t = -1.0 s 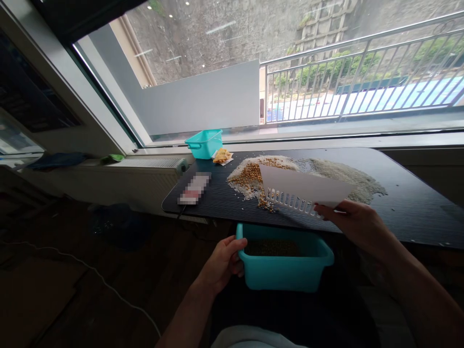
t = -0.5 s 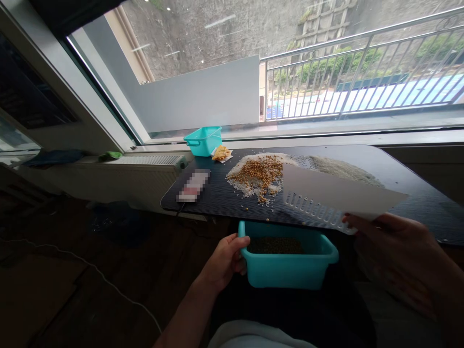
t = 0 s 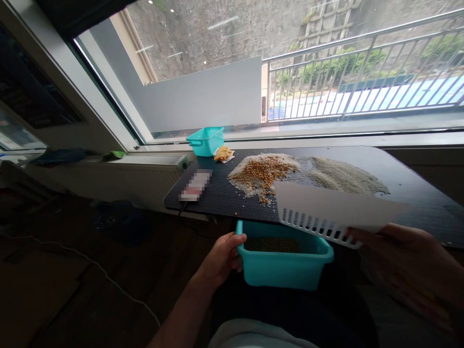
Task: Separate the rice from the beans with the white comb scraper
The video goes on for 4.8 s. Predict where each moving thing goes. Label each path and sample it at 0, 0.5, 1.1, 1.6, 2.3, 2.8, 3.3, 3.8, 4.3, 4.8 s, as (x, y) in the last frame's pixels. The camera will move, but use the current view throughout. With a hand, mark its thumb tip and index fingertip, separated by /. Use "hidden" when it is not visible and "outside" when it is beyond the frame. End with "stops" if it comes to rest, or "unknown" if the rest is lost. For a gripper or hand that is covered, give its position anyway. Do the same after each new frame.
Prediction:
white comb scraper: (295, 202) (261, 206) (297, 188) (293, 190) (302, 193) (304, 196) (302, 202) (293, 192) (287, 195) (323, 182)
teal plastic tub containing beans: (283, 256) (241, 245) (275, 254) (275, 253) (272, 252) (274, 252) (274, 252) (275, 253) stops
left hand: (247, 234)/(234, 248) (211, 231)/(200, 249) (240, 234)/(229, 248) (241, 234)/(229, 248) (239, 234)/(227, 249) (239, 235)/(228, 248) (240, 235)/(229, 248) stops

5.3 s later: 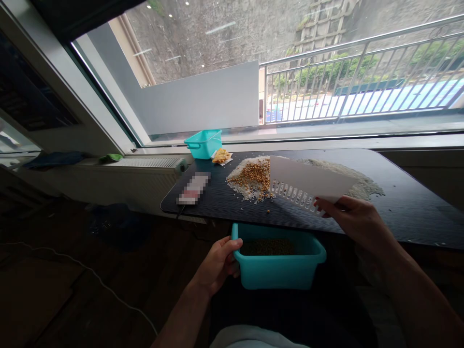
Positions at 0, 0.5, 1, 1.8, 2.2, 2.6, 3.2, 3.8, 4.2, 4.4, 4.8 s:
white comb scraper: (308, 183) (305, 184) (305, 182) (298, 184) (293, 183) (293, 183) (293, 186) (272, 188) (278, 194) (274, 195) (284, 206)
teal plastic tub containing beans: (278, 257) (278, 257) (278, 257) (277, 256) (277, 256) (277, 257) (276, 257) (268, 253) (266, 253) (266, 253) (270, 255)
left hand: (243, 238)/(231, 253) (245, 238)/(233, 251) (245, 238)/(232, 252) (243, 239)/(231, 252) (243, 239)/(230, 252) (243, 238)/(231, 251) (243, 238)/(231, 251) (235, 236)/(223, 251) (233, 236)/(222, 252) (233, 235)/(222, 252) (237, 237)/(226, 251)
right hand: (316, 201)/(317, 206) (313, 200)/(316, 207) (312, 197)/(315, 203) (308, 199)/(308, 203) (301, 198)/(303, 202) (304, 198)/(303, 202) (306, 200)/(306, 205) (284, 201)/(285, 205) (295, 209)/(293, 210) (290, 209)/(290, 210) (305, 219)/(303, 216)

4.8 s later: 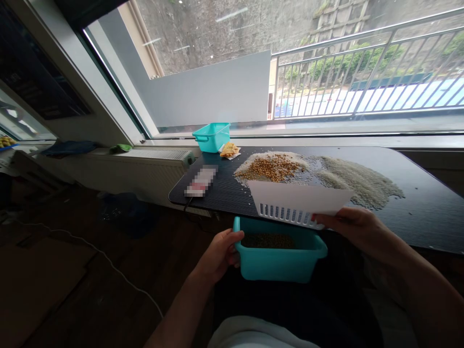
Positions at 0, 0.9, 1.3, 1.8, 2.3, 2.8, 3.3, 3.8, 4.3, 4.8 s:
white comb scraper: (295, 202) (338, 182) (346, 204) (292, 197) (321, 182) (335, 169) (306, 175) (290, 188) (286, 195) (326, 177)
teal plastic tub containing beans: (278, 250) (288, 253) (289, 254) (288, 254) (289, 255) (288, 254) (287, 253) (284, 252) (275, 249) (287, 253)
left hand: (245, 230)/(233, 244) (256, 233)/(242, 245) (255, 233)/(241, 245) (255, 233)/(242, 245) (255, 233)/(241, 245) (254, 232)/(241, 245) (254, 231)/(240, 245) (248, 230)/(236, 244) (243, 229)/(229, 243) (257, 231)/(244, 244)
right hand: (318, 217)/(314, 213) (347, 196)/(350, 201) (357, 223)/(359, 225) (307, 215)/(306, 221) (327, 200)/(324, 204) (340, 186)/(337, 190) (318, 190)/(318, 196) (304, 202)/(303, 204) (301, 209)/(300, 212) (333, 198)/(336, 201)

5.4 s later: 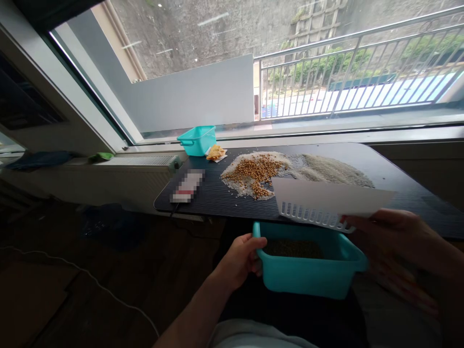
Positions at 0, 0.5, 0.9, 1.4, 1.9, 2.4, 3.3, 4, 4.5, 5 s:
white comb scraper: (326, 203) (324, 191) (322, 183) (304, 178) (293, 179) (285, 184) (265, 203) (298, 181) (294, 189) hidden
teal plastic tub containing beans: (308, 261) (288, 258) (233, 244) (254, 246) (265, 249) (266, 250) (258, 249) (271, 252) (273, 251) (277, 253)
left hand: (270, 238)/(255, 248) (246, 234)/(234, 249) (207, 230)/(196, 244) (222, 231)/(212, 245) (231, 233)/(219, 246) (231, 233)/(220, 247) (224, 233)/(213, 249) (236, 234)/(226, 246) (238, 234)/(227, 246) (241, 233)/(229, 248)
right hand: (345, 221)/(348, 219) (338, 209)/(341, 211) (330, 201)/(335, 205) (314, 193)/(316, 199) (301, 193)/(305, 199) (297, 198)/(299, 203) (284, 212)/(281, 211) (310, 193)/(311, 197) (306, 201)/(309, 205) unknown

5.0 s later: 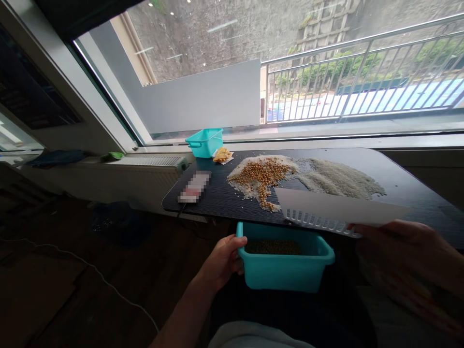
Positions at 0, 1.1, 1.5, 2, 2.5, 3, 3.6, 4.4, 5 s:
white comb scraper: hidden (314, 195) (313, 199) (309, 199) (305, 205) (313, 204) (320, 194) (307, 201) (305, 202)

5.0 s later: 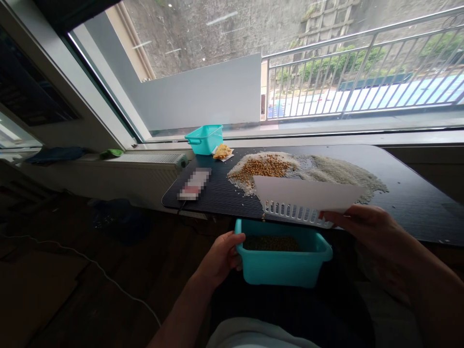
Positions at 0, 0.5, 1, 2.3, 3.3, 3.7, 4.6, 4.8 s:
white comb scraper: (305, 199) (300, 200) (316, 190) (313, 197) (312, 187) (303, 187) (295, 194) (286, 205)
right hand: (323, 216)/(320, 213) (317, 217)/(313, 212) (326, 208)/(330, 212) (326, 216)/(326, 214) (323, 202)/(325, 206) (316, 202)/(322, 208) (311, 210)/(309, 213) (307, 219)/(302, 217)

